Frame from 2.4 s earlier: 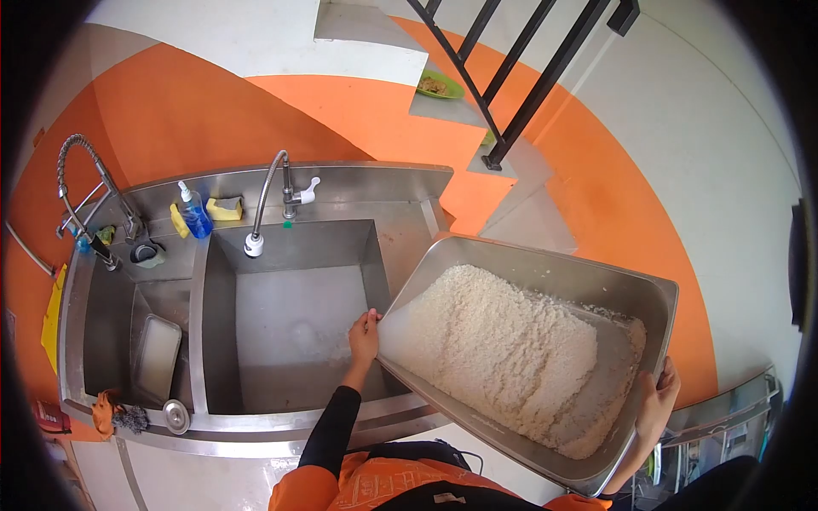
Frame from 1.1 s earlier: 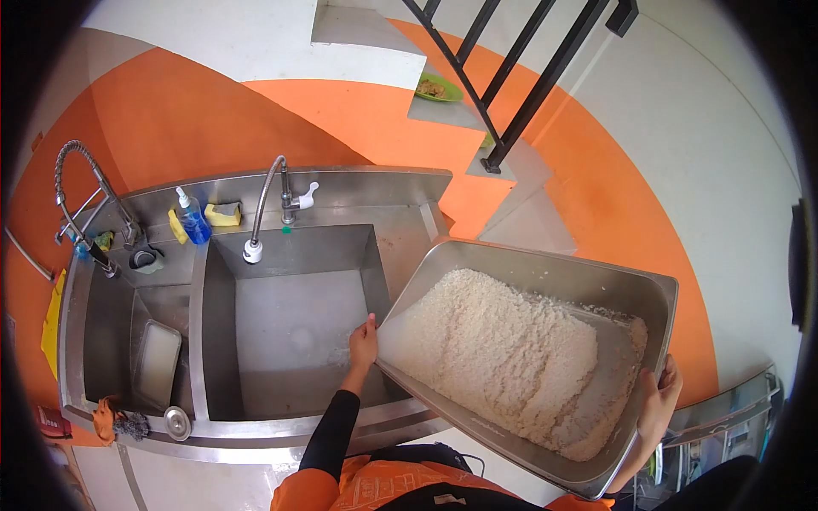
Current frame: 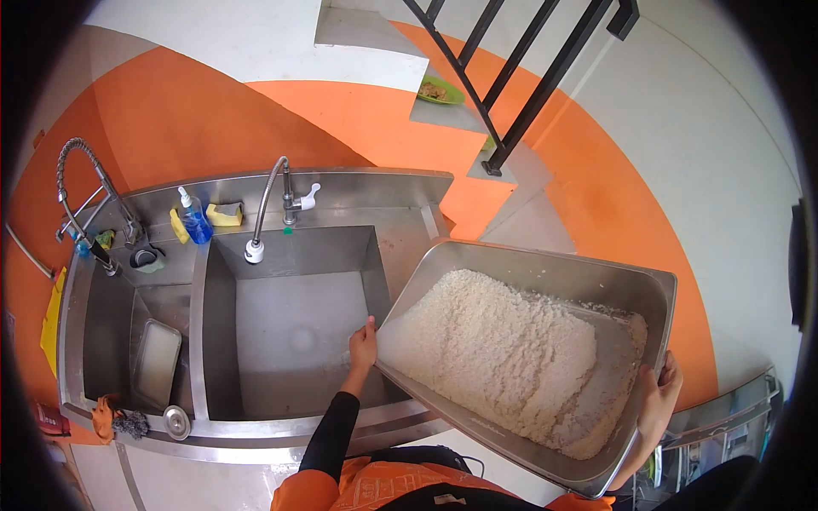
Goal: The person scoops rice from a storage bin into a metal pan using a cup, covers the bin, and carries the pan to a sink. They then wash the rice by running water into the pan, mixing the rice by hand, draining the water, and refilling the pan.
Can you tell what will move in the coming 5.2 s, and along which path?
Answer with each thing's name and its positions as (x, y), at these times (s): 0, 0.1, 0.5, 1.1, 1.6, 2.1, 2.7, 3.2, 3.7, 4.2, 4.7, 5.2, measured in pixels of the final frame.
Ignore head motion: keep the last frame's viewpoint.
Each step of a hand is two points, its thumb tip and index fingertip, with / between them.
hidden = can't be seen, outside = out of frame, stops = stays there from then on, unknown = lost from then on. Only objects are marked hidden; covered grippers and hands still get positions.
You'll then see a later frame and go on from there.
large metal pan of rice: (527, 355) (527, 356) (526, 356) (526, 355) (525, 356) (526, 357) (526, 357) (521, 357) (409, 350) (301, 338) (294, 336) (291, 336)
left hand: (371, 318)/(376, 334) (370, 318)/(376, 334) (368, 319)/(375, 336) (365, 319)/(376, 325) (366, 321)/(377, 323) (366, 322)/(377, 325) (362, 327)/(376, 328) (368, 325)/(377, 333) (258, 359)/(273, 368) (179, 378)/(194, 386) (187, 367)/(194, 379) (230, 241)/(220, 226)
right hand: (648, 369)/(646, 356) (648, 369)/(646, 356) (647, 369)/(647, 356) (647, 369)/(647, 356) (648, 370)/(649, 361) (648, 365)/(648, 362) (647, 367)/(648, 365) (648, 369)/(649, 358) (551, 335)/(551, 328) (416, 307)/(417, 302) (397, 315)/(403, 315) (357, 248)/(370, 256)

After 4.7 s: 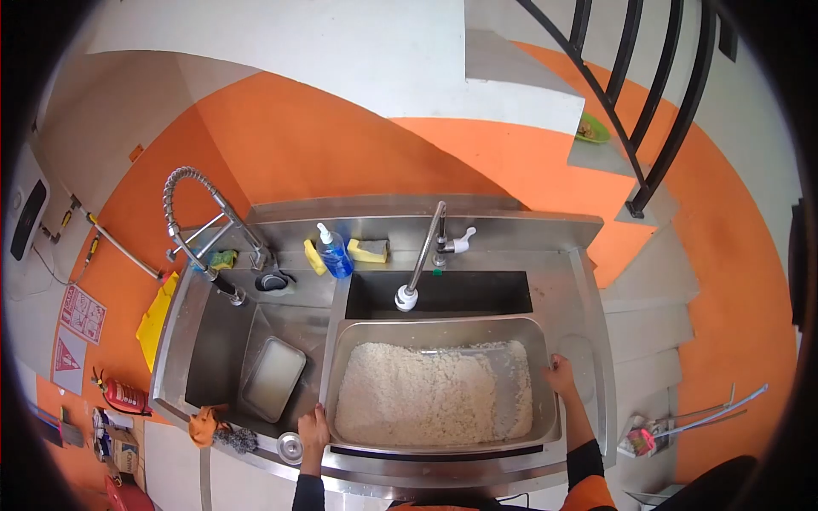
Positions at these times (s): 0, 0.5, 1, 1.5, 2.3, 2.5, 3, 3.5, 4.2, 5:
left hand: (319, 406)/(323, 416) (388, 296)/(374, 276) (412, 349)/(423, 334) (377, 414)/(364, 399) (433, 367)/(435, 369) (443, 360)/(443, 361) (408, 365)/(409, 360) (369, 364)/(374, 360) (384, 377)/(365, 370) (436, 354)/(442, 345)
right hand: (545, 371)/(551, 372) (521, 308)/(533, 316) (461, 236)/(471, 227) (459, 377)/(463, 366) (448, 384)/(445, 377) (449, 380)/(447, 375) (330, 429)/(326, 424) (343, 416)/(346, 418) (427, 363)/(422, 364) (345, 430)/(341, 422)

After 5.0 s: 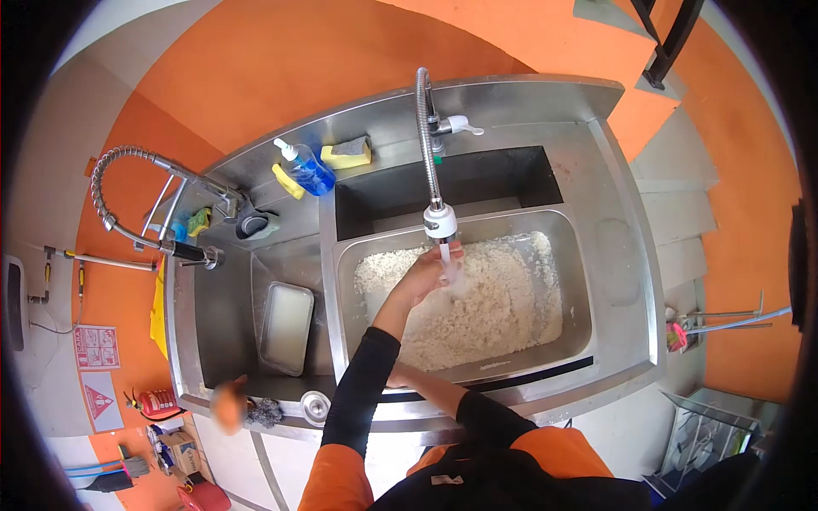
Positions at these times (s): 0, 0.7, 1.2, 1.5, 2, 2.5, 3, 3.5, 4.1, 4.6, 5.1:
left hand: (454, 262)/(459, 249) (455, 253)/(463, 232) (455, 277)/(459, 267) (379, 304)/(381, 295) (347, 345)/(349, 335) (398, 334)/(398, 326) (439, 268)/(446, 261) (424, 312)/(405, 295) (456, 299)/(452, 298) (414, 293)/(401, 274) (462, 296)/(455, 285)
right hand: (368, 373)/(362, 363) (444, 253)/(437, 253) (453, 268)/(443, 268) (399, 378)/(403, 375) (358, 285)/(359, 279) (446, 282)/(445, 276) (442, 304)/(441, 299) (517, 291)/(526, 277) (473, 289)/(476, 297) (514, 273)/(523, 266) (465, 329)/(462, 319)

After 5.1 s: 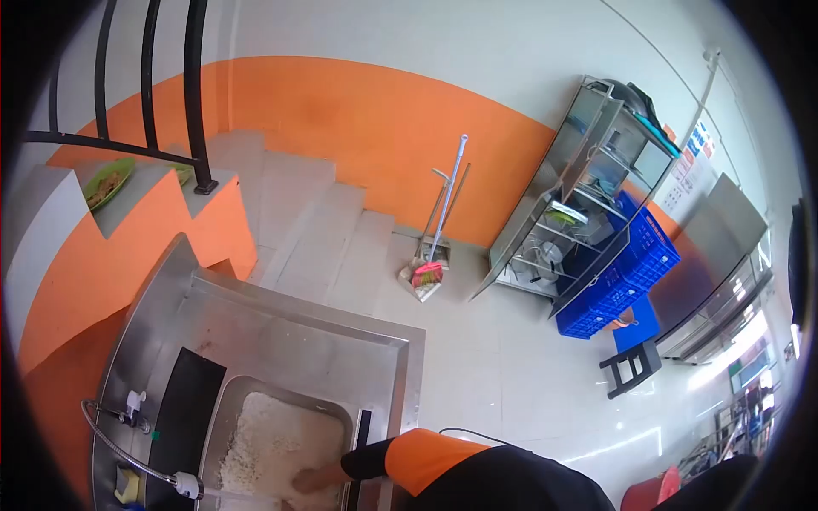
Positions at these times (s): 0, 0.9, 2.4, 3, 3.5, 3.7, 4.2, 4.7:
left hand: (275, 484)/(266, 483) (271, 491)/(269, 494) (255, 497)/(232, 490) outside/(301, 509) (255, 483)/(256, 478) (252, 490)/(247, 489) (237, 496)/(230, 493) (225, 476)/(218, 472)
right hand: (307, 494)/(299, 491) (277, 493)/(280, 487) (246, 454)/(239, 441) (307, 469)/(306, 464) (254, 473)/(249, 473) (246, 488)/(240, 482) outside (231, 481)/(227, 478)

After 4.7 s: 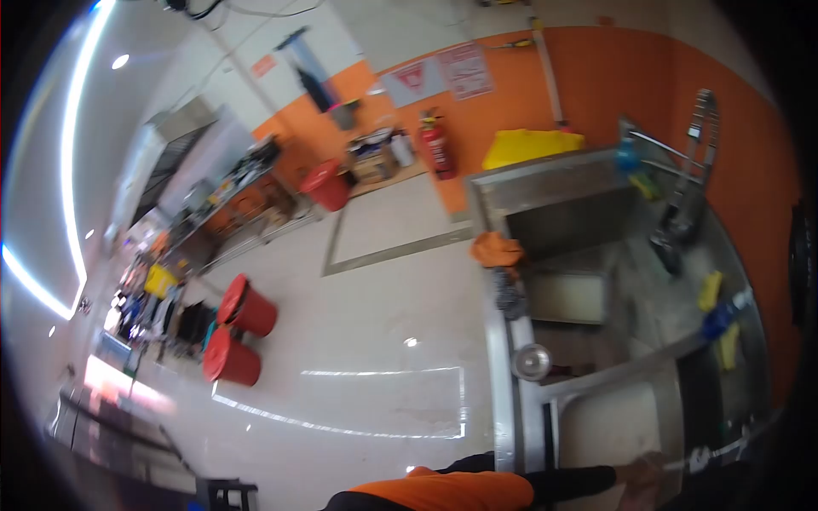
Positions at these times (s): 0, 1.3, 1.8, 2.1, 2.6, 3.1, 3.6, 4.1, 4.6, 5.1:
large metal pan of rice: (616, 445) (616, 445) (616, 445) (648, 493) (637, 508) outside outside outside hidden hidden
left hand: (662, 469)/(667, 462) (621, 448)/(648, 414) (665, 450)/(683, 440) (676, 453)/(683, 437) (669, 464)/(670, 443) (680, 475)/(682, 448) (684, 493)/(688, 466) outside outside unknown

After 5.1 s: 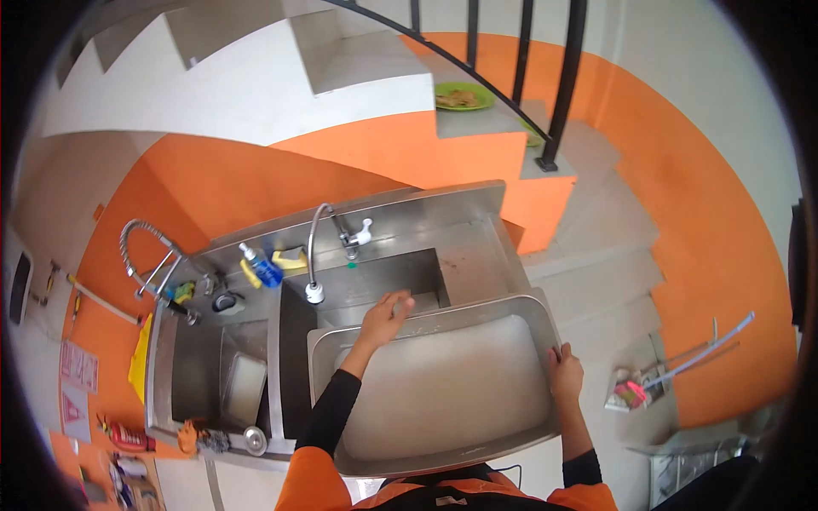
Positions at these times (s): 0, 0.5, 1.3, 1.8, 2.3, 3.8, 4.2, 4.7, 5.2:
large metal pan of rice: (438, 386) (446, 387) (508, 382) (554, 377) (574, 387) (601, 376) stops
left hand: (413, 304)/(406, 305) (316, 407)/(304, 414) (371, 390)/(371, 395) (435, 363)/(432, 357) (466, 351)/(460, 363) (477, 343)/(479, 354) (471, 345)/(477, 356) (464, 347)/(471, 357) (461, 347)/(468, 356)
right hand: (552, 352)/(562, 355) (553, 353)/(560, 357) (614, 380)/(612, 379) (645, 404)/(644, 405) (659, 430)/(660, 424) (698, 416)/(699, 415) (703, 409)/(702, 408) stops

